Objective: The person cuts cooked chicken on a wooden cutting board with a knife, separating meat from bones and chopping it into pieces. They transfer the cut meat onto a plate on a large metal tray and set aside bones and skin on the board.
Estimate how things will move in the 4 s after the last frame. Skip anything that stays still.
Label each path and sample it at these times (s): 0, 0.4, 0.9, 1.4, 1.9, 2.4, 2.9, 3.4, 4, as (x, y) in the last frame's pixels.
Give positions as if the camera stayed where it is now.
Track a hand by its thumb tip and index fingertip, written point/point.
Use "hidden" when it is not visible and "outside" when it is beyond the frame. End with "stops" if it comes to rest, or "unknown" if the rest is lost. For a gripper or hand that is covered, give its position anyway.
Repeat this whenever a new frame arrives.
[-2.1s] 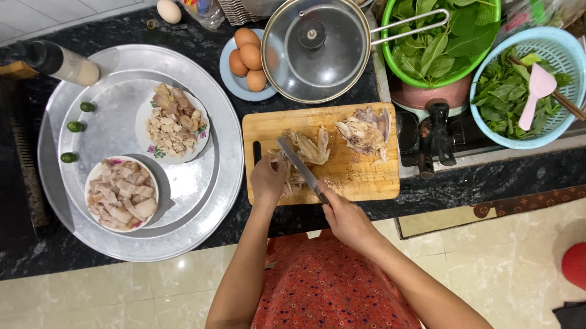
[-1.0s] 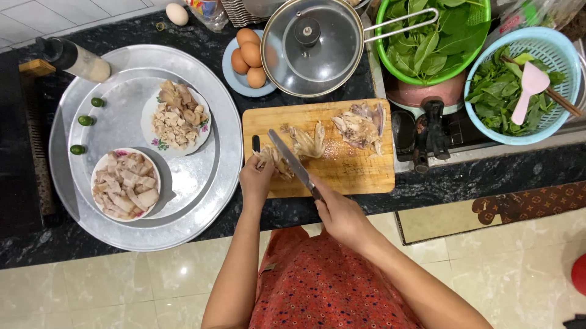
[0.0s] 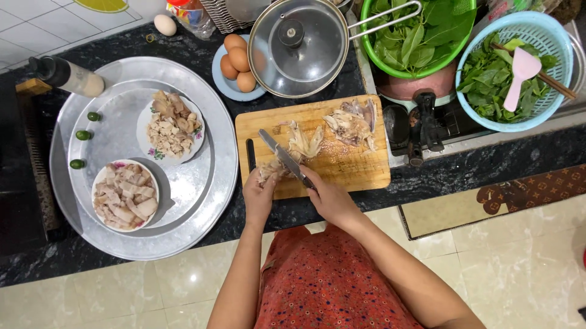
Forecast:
kitchen knife with dark handle: (290, 164) (298, 169) (304, 180) (305, 182) (310, 167) (317, 186) (322, 180) (318, 182) (308, 188)
cooked chicken piece with bone and skin: (274, 169) (280, 160) (280, 159) (283, 162) (285, 164) (286, 160) (284, 162) (281, 163) (279, 159)
left hand: (274, 174)/(273, 167) (275, 166)/(268, 159) (269, 162)/(266, 163) (265, 154)/(272, 157) (285, 177)/(280, 176) (287, 170)/(285, 174) (276, 184)/(280, 164) (272, 175)/(278, 165) (273, 173)/(273, 166)
right hand: (310, 191)/(305, 165) (323, 204)/(315, 174) (330, 221)/(324, 188) (329, 218)/(323, 189) (337, 206)/(331, 178) (350, 221)/(334, 198) (351, 215)/(340, 188) (346, 216)/(336, 188) (331, 217)/(323, 190)

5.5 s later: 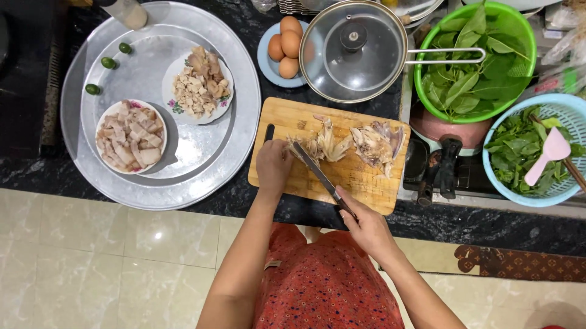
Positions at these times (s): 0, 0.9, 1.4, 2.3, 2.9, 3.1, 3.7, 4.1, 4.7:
kitchen knife with dark handle: (326, 183) (319, 196) (285, 179) (289, 179) (289, 178) (290, 172) (293, 181) (295, 177) (300, 172)
cooked chicken piece with bone and skin: (296, 151) (297, 127) (295, 120) stops
left hand: (286, 150)/(284, 145) (291, 144)/(286, 141) (296, 139)/(298, 138) (299, 140)/(296, 138) (298, 140)/(293, 138) (299, 137)/(294, 136) (297, 137)/(295, 134) (298, 139)/(294, 134) (298, 142)/(305, 125)
right hand: (342, 214)/(339, 187) (306, 232)/(328, 211) (265, 214)/(289, 196) (266, 216)/(290, 196) (265, 219)/(288, 188) (267, 210)/(292, 182) (272, 213)/(297, 193) (273, 220)/(294, 192) (282, 208)/(303, 186)

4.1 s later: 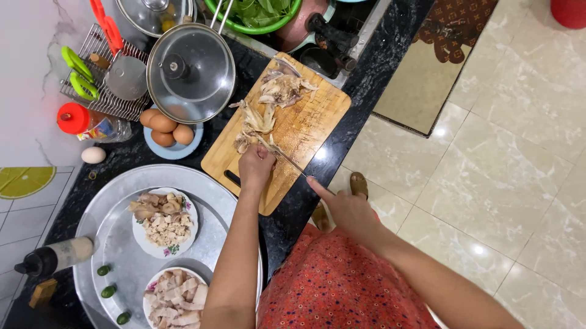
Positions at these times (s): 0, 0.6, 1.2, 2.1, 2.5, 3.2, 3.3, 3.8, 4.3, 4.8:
kitchen knife with dark handle: (301, 172) (299, 165) (295, 169) (303, 172) (302, 171) (292, 180) (291, 176) (292, 179) (286, 171) (293, 167)
cooked chicken piece with bone and skin: (254, 144) (253, 144) (249, 148) (256, 146) (255, 161) (259, 174) (260, 172) (262, 173) (262, 172) (258, 184)
left hand: (272, 154)/(266, 155) (273, 155)/(262, 141) (271, 156)/(258, 141) (253, 145)/(251, 144) (254, 148)/(257, 152) (260, 171)/(267, 168) (260, 170)/(267, 168) (263, 173)/(267, 170) (261, 174)/(266, 171) (248, 176)/(258, 175)
right hand: (331, 211)/(314, 178) (323, 197)/(313, 168) (320, 197)/(307, 172) (323, 201)/(317, 173) (322, 204)/(315, 174) (325, 213)/(303, 188) (325, 213)/(301, 186) (318, 215)/(307, 185) (322, 213)/(296, 177) (312, 195)/(301, 168)

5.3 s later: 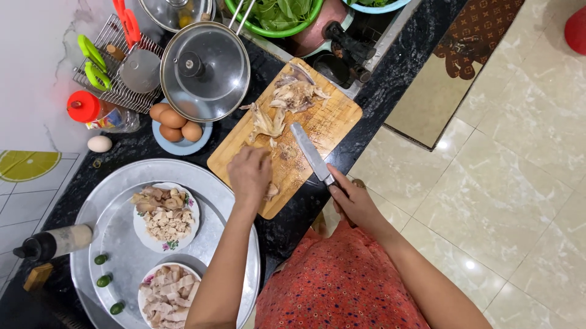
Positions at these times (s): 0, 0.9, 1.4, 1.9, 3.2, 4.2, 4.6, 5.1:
kitchen knife with dark handle: (320, 168) (336, 174) (310, 174) (281, 182) (321, 168) (295, 184) (295, 176) (286, 172)
cooked chicken piece with bone and skin: (269, 189) (269, 189) (269, 189) hidden (274, 174) (272, 158) (276, 154) (270, 157)
small chunk of chicken meat: hidden (285, 148) (279, 147) (243, 151) hidden hidden hidden hidden
left hand: (267, 158)/(265, 153) (283, 148)/(282, 144) (279, 154)/(272, 142) (244, 159)/(236, 147) (266, 167)/(262, 161) (268, 155)/(261, 163) (270, 153)/(263, 158) (273, 164)/(268, 165)
right hand: (332, 189)/(327, 166) (352, 203)/(348, 177) (325, 198)/(320, 172) (302, 209)/(292, 180) (341, 201)/(336, 170) (325, 213)/(309, 189) (336, 205)/(308, 178) (322, 192)/(297, 174)

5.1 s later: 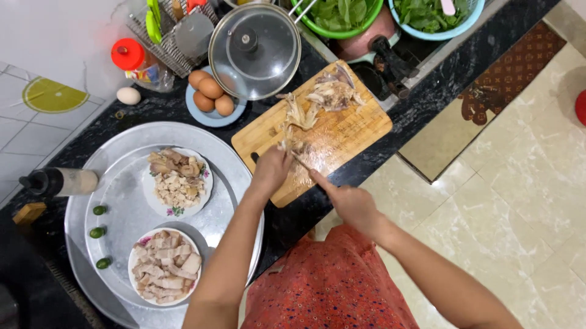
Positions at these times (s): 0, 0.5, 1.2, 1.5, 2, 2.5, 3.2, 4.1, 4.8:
kitchen knife with dark handle: (307, 167) (306, 166) (308, 167) (307, 174) (312, 173) (296, 185) (310, 172) (302, 166) (302, 167)
cooked chicken piece with bone and skin: (290, 151) (280, 166) (272, 150) (269, 150) (280, 150) (279, 152) (283, 143) stops
left hand: (293, 158)/(288, 158) (280, 167)/(285, 166) (270, 149)/(274, 147) (265, 153)/(251, 137) (266, 148)/(274, 143) (270, 158)/(274, 166) (286, 156)/(283, 163) (287, 155)/(285, 164) (286, 161)/(284, 170)
right hand: (336, 194)/(317, 172) (317, 194)/(315, 166) (320, 198)/(320, 166) (320, 203)/(316, 173) (325, 203)/(321, 172) (316, 216)/(307, 192) (322, 206)/(320, 179) (321, 204)/(310, 176) (314, 202)/(312, 172)

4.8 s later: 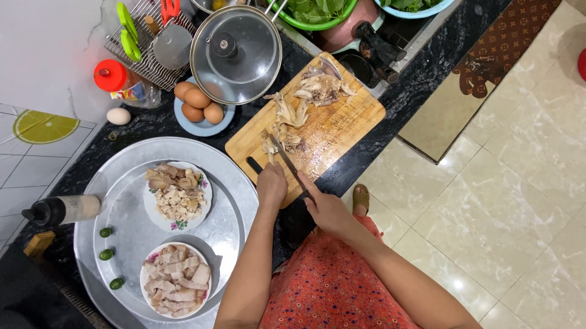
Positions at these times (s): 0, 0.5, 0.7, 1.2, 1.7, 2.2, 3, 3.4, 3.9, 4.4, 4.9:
left hand: (277, 163)/(277, 172) (281, 168)/(279, 176) (276, 165)/(279, 177) (264, 155)/(265, 141) (262, 151)/(261, 141) (268, 152)/(261, 141) (266, 155)/(261, 142) (260, 154)/(258, 163) (247, 158)/(247, 160) (263, 162)/(263, 149) (269, 162)/(266, 151)
right hand: (307, 202)/(303, 173) (308, 210)/(306, 180) (311, 208)/(307, 180) (312, 207)/(306, 178) (300, 209)/(294, 181) (301, 189)/(287, 160) (300, 193)/(293, 168) (304, 194)/(294, 166) (315, 194)/(295, 170) (309, 201)/(307, 172) (300, 195)/(294, 167)

